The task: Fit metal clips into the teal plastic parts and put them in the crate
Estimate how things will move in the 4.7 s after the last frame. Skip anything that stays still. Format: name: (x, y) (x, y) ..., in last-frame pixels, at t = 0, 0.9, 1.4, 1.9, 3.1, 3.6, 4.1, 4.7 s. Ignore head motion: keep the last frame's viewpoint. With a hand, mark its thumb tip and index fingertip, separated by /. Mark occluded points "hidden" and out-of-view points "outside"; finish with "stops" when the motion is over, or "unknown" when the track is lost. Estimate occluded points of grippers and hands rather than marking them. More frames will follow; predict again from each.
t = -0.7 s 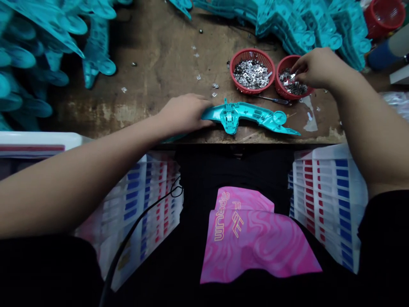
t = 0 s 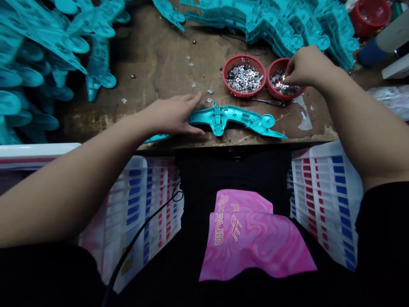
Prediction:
white crate with striped liner: (329, 198) (329, 198) (329, 198) (382, 192) outside (368, 193) (329, 193) (329, 193)
left hand: (209, 133)/(202, 97) (218, 149)/(235, 110) (225, 188)/(261, 168) (370, 152)/(350, 133) (363, 146)/(363, 123) unknown
right hand: (286, 81)/(288, 79) (277, 70)/(283, 67) unknown

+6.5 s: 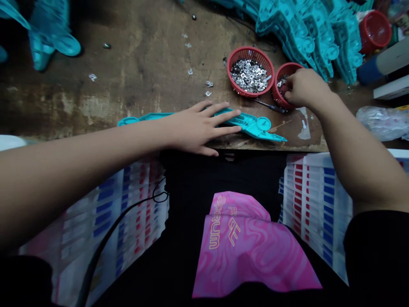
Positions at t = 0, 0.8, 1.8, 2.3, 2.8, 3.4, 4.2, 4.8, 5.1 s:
teal plastic part: (222, 118) (222, 118) (226, 119) (224, 116) (228, 121) (240, 124) (233, 119) (227, 117) (228, 117)
left hand: (218, 152)/(240, 130) (218, 151)/(240, 129) (217, 146)/(237, 129) (222, 145)/(238, 126) (229, 149)/(241, 125) (231, 150)/(242, 122) (223, 139)/(235, 112) (222, 143)/(239, 110) (221, 141)/(238, 112)
right hand: (286, 92)/(286, 91) (284, 87)/(278, 86) (291, 84)/(284, 80) (280, 90)/(265, 92) (241, 115)/(236, 121) (249, 103)/(239, 100) (288, 92)/(287, 88) (267, 94)/(261, 91) (260, 108)/(251, 108)

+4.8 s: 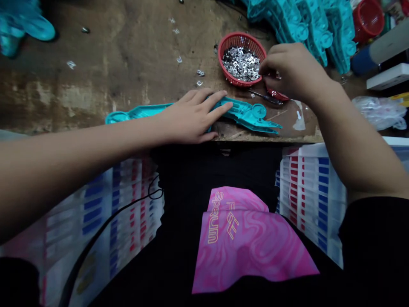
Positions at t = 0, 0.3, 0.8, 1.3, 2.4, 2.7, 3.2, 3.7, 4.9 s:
left hand: (216, 136)/(233, 101) (215, 134)/(232, 103) (215, 136)/(233, 107) (220, 138)/(233, 110) (218, 138)/(234, 106) (218, 138)/(234, 106) (220, 141)/(234, 108) (217, 141)/(233, 108) (213, 131)/(229, 103)
right hand: (261, 82)/(255, 80) (254, 97)/(245, 99) (240, 112)/(235, 110) (239, 115)/(241, 110) (237, 113)/(235, 114) (240, 105)/(239, 107) (244, 108)/(241, 113) (244, 107)/(241, 115) (252, 98)/(255, 95)

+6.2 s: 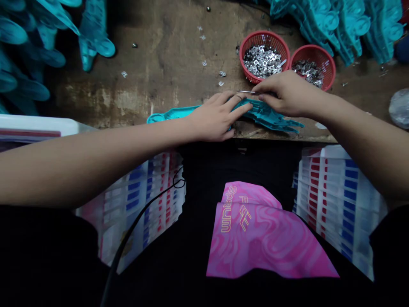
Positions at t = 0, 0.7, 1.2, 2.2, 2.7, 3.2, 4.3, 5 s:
small screwdriver: (256, 92) (252, 94) (254, 94) (255, 94) (263, 102) hidden (265, 104) (270, 109)
left hand: (233, 131)/(251, 105) (236, 136)/(252, 105) (237, 136)/(251, 103) (236, 135)/(252, 106) (234, 136)/(251, 108) (237, 140)/(252, 102) (230, 131)/(248, 101) (235, 135)/(249, 106)
right hand: (253, 103)/(244, 98) (250, 100)/(250, 104) (249, 99)/(248, 103) (255, 103)/(253, 108) (269, 104)/(261, 107) unknown

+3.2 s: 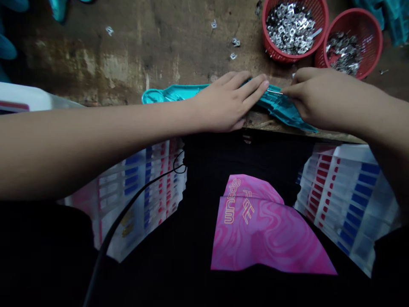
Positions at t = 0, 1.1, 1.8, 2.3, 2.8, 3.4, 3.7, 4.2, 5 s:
teal plastic part: (259, 98) (259, 97) (258, 97) (256, 98) (255, 98) (251, 97) (251, 98) (256, 97) (230, 97)
small screwdriver: hidden (285, 90) (288, 96) (282, 94) (280, 94) (300, 50) (296, 53) (305, 45) hidden
left hand: (245, 130)/(269, 85) (239, 118)/(263, 84) (243, 123)/(264, 90) (244, 126)/(268, 86) (240, 128)/(268, 89) (241, 127)/(270, 92) (242, 127)/(269, 92) (244, 130)/(266, 86) (214, 101)/(215, 88)

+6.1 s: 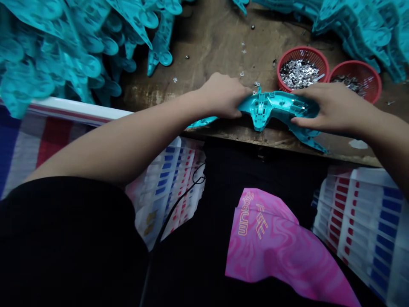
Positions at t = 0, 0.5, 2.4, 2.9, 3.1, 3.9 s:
teal plastic part: (261, 107) (267, 107) hidden (256, 101) (350, 32) (270, 100)
left hand: (239, 116)/(251, 99) (248, 103)/(251, 92) outside (284, 132)/(316, 104) (306, 125)/(316, 82) (247, 87)/(261, 66)
right hand: (294, 118)/(287, 99) (288, 128)/(295, 117) unknown

